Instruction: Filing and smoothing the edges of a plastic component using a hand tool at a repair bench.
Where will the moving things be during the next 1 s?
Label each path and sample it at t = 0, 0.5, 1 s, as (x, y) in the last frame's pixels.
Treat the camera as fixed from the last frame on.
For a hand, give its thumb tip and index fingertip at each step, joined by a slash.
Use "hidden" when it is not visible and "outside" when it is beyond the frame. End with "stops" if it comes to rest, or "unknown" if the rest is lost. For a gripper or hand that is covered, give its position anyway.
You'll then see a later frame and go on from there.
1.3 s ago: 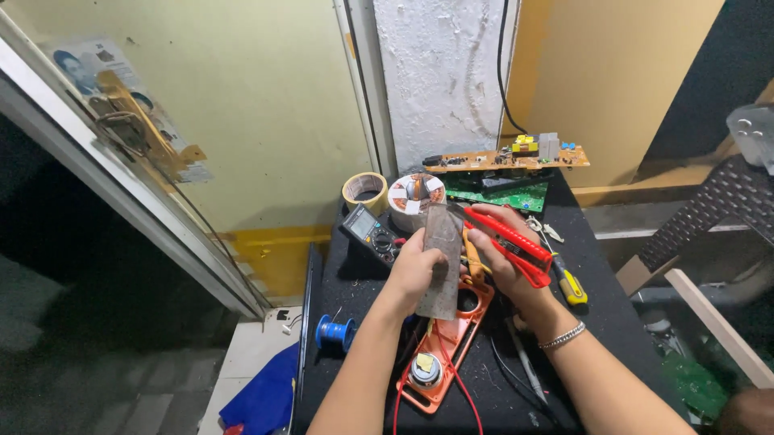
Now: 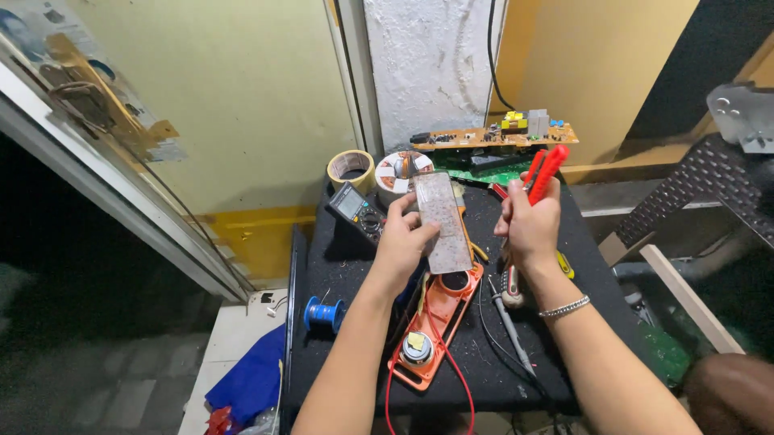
gray rectangular metal plate: (441, 224) (471, 235) (473, 239)
red utility knife: (541, 178) (493, 194) (486, 203)
left hand: (438, 226)/(415, 196) (447, 246)/(450, 204) (397, 224)/(413, 205)
right hand: (515, 181)/(525, 178) (485, 212)/(496, 184) (480, 208)/(477, 199)

